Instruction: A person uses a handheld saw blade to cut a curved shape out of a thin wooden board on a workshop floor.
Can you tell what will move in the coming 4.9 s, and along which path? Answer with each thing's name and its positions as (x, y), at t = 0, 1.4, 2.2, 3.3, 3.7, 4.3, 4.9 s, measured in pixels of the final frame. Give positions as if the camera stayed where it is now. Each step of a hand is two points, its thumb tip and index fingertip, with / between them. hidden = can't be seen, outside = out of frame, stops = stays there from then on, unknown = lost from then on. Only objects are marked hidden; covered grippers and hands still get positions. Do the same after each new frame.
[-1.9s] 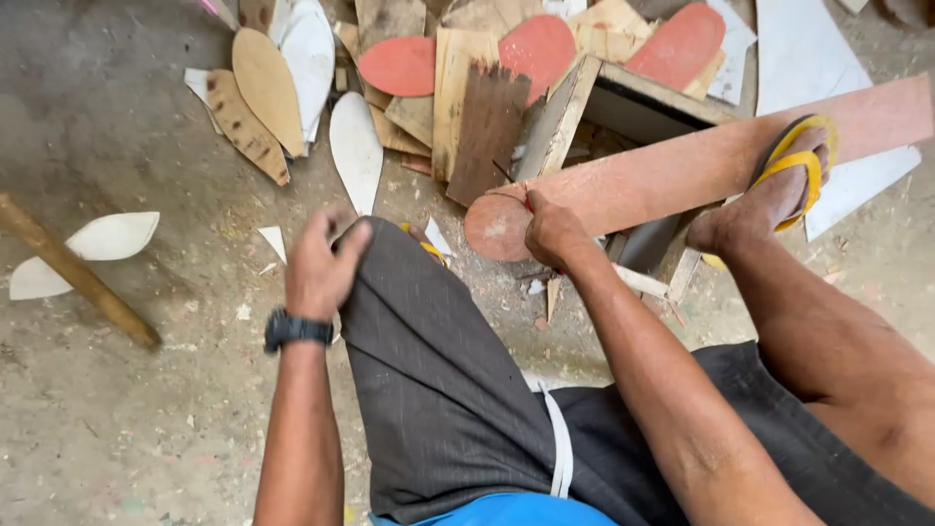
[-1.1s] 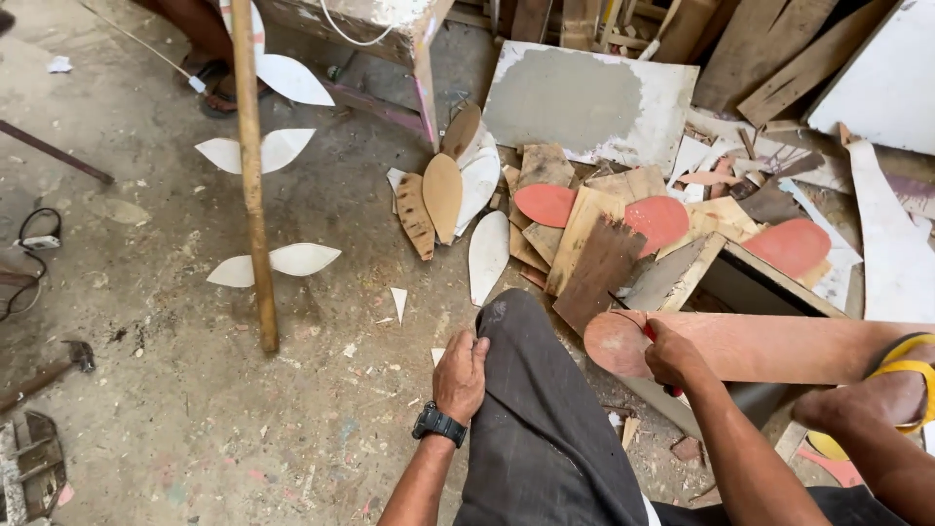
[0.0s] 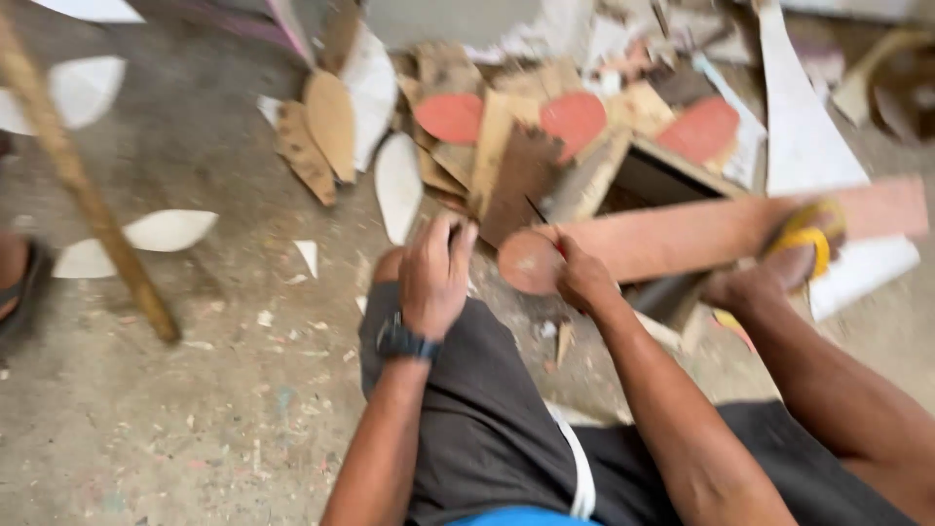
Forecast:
red-handled hand saw: (555, 237) (566, 251) (547, 234) (571, 255) (549, 235) (552, 240) (558, 240)
left hand: (468, 225)/(464, 229) (536, 228)/(526, 242) stops
right hand: (566, 270)/(559, 241) (570, 279)/(567, 252) (547, 259)/(548, 238) (579, 279)/(575, 254) (554, 252)/(546, 236) (555, 263)/(555, 242) (573, 255)/(565, 244)

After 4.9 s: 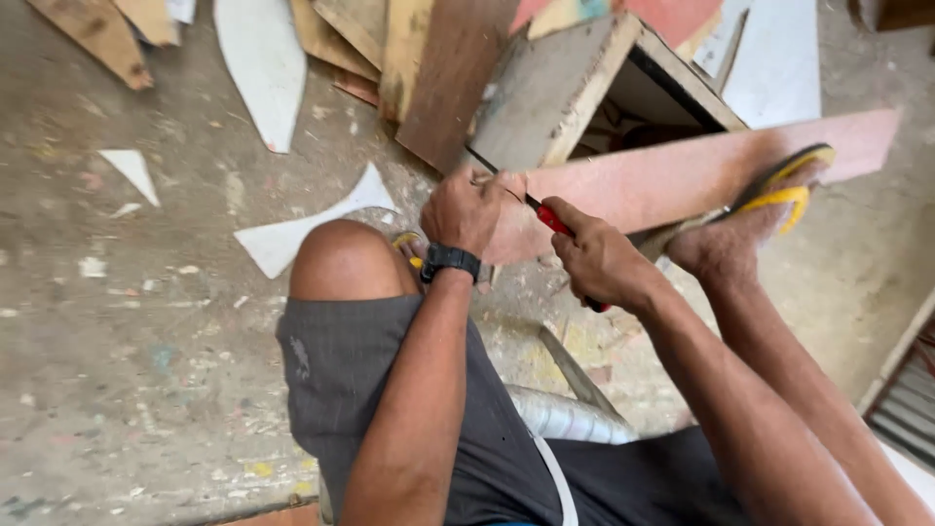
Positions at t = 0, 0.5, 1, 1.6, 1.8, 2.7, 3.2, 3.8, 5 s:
red-handled hand saw: (536, 206) (530, 203) (554, 228) (547, 213) (579, 259) (574, 252) (527, 198) (594, 266) (520, 198)
left hand: (503, 175)/(485, 182) (504, 171)/(486, 177) (503, 174)/(486, 178) (492, 178)/(482, 181) (497, 174)/(484, 179) (504, 174)/(487, 179) (500, 178)/(484, 180) (495, 178)/(487, 181) (478, 165)/(470, 180)
right hand: (559, 238)/(543, 206) (535, 254)/(530, 208) (571, 273)/(553, 222) (559, 261)/(551, 216) (601, 314)/(587, 262) (592, 306)/(575, 250) (544, 223)/(531, 196) (628, 309)/(598, 268) (536, 230)/(517, 199)

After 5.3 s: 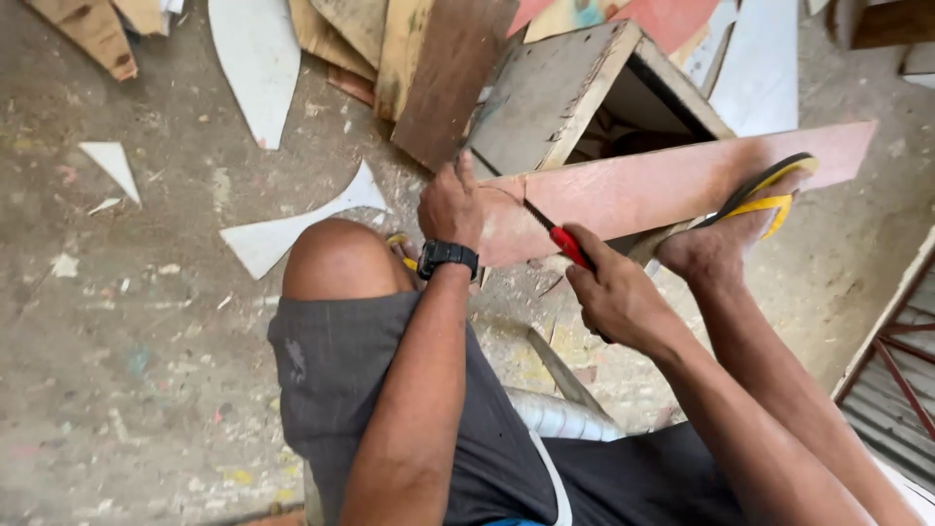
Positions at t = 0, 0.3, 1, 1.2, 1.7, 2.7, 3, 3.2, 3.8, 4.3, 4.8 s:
red-handled hand saw: (552, 229) (589, 264) (567, 244) (583, 256) (530, 200) (547, 218) (570, 244) (650, 332) (643, 351) (629, 165) (568, 155)
left hand: (464, 154)/(463, 183) (462, 150)/(465, 178) (461, 151)/(462, 178) (462, 150)/(461, 176) (460, 151)/(466, 174) (464, 150)/(464, 178) (461, 152)/(463, 176) (463, 161)/(466, 189) (479, 179)/(471, 191) (506, 172)/(487, 184) (508, 167)/(487, 185)
right hand: (568, 273)/(558, 231) (613, 309)/(601, 265) (594, 292)/(576, 246) (614, 302)/(589, 259) (546, 239)/(535, 204) (569, 256)/(558, 221) (606, 300)/(590, 255) (701, 407)/(681, 345) (775, 245)/(710, 216) (604, 221)/(638, 174) (533, 224)/(573, 161)

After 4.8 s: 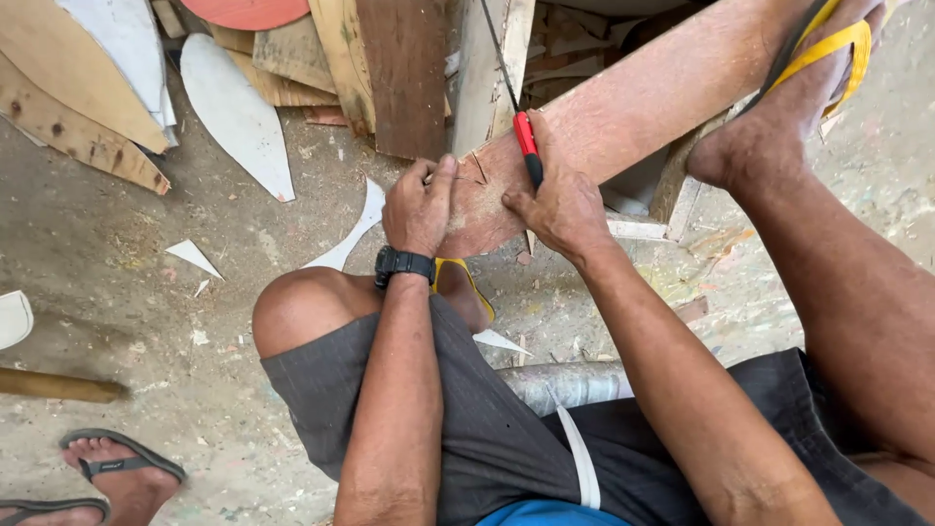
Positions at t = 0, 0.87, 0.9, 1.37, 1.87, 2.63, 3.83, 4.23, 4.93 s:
red-handled hand saw: (519, 113) (515, 113) (516, 115) (517, 113) (518, 111) (636, 307) (616, 296) (604, 305) (568, 288)
left hand: (450, 156)/(448, 177) (477, 124)/(449, 159) (477, 124)/(449, 159) (468, 123)/(449, 163) (403, 162)/(431, 186) (423, 158)/(443, 187) (436, 164)/(437, 192) (435, 164)/(439, 194) (445, 159)/(438, 198)
right hand: (507, 201)/(528, 115) (506, 200)/(529, 114) (505, 200)/(529, 114) (508, 197)/(534, 108) (511, 199)/(532, 108) (710, 52)/(637, 32) (720, 61)/(629, 41) (701, 59)/(624, 46) (721, 49)/(624, 44)

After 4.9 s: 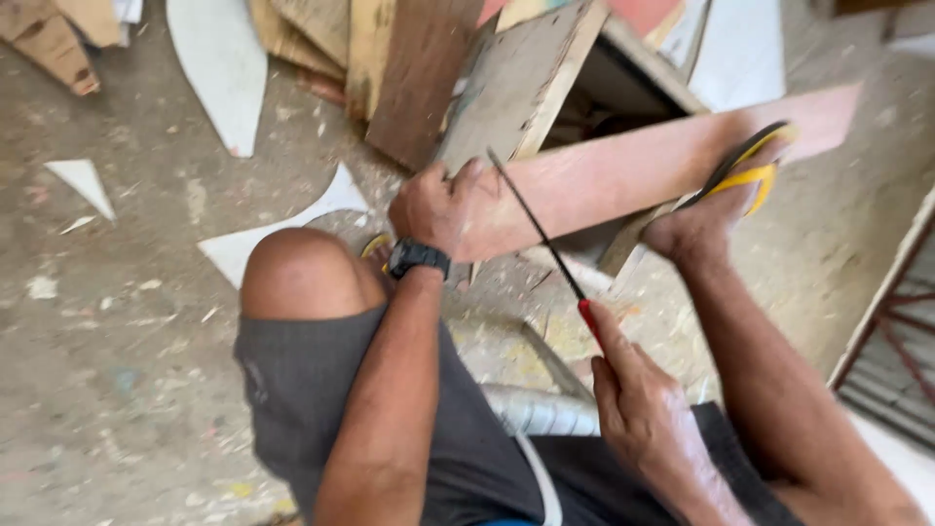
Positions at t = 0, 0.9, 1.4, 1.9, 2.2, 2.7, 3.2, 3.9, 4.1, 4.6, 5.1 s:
red-handled hand saw: (581, 300) (518, 204) (502, 188) (568, 258) (506, 194) (579, 274) (507, 198) (541, 231) (543, 230) (505, 194) (554, 252)
right hand: (784, 136)/(674, 116) (531, 259)/(522, 210) (515, 225)/(502, 189) (596, 305)/(571, 253) (516, 233)/(505, 191) (593, 328)/(575, 266) (516, 233)/(511, 195) (560, 280)/(550, 235) (566, 274)/(555, 237) (512, 228)/(509, 194) (563, 287)/(550, 243)

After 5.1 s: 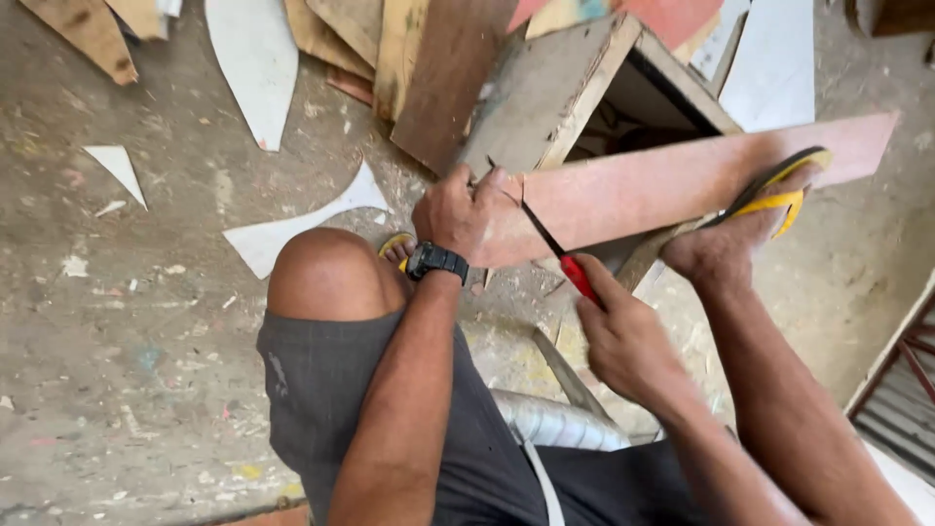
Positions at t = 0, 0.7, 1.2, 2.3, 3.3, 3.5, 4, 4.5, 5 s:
red-handled hand saw: (562, 257) (578, 284) (516, 206) (562, 244) (566, 244) (510, 198) (522, 211) (586, 273) (566, 273)
right hand: (571, 293)/(560, 248) (594, 328)/(580, 272) (518, 237)/(516, 197) (587, 294)/(567, 244) (592, 291)/(572, 242) (520, 237)/(508, 197) (544, 260)/(539, 215) (628, 340)/(611, 288) (589, 321)/(579, 268)

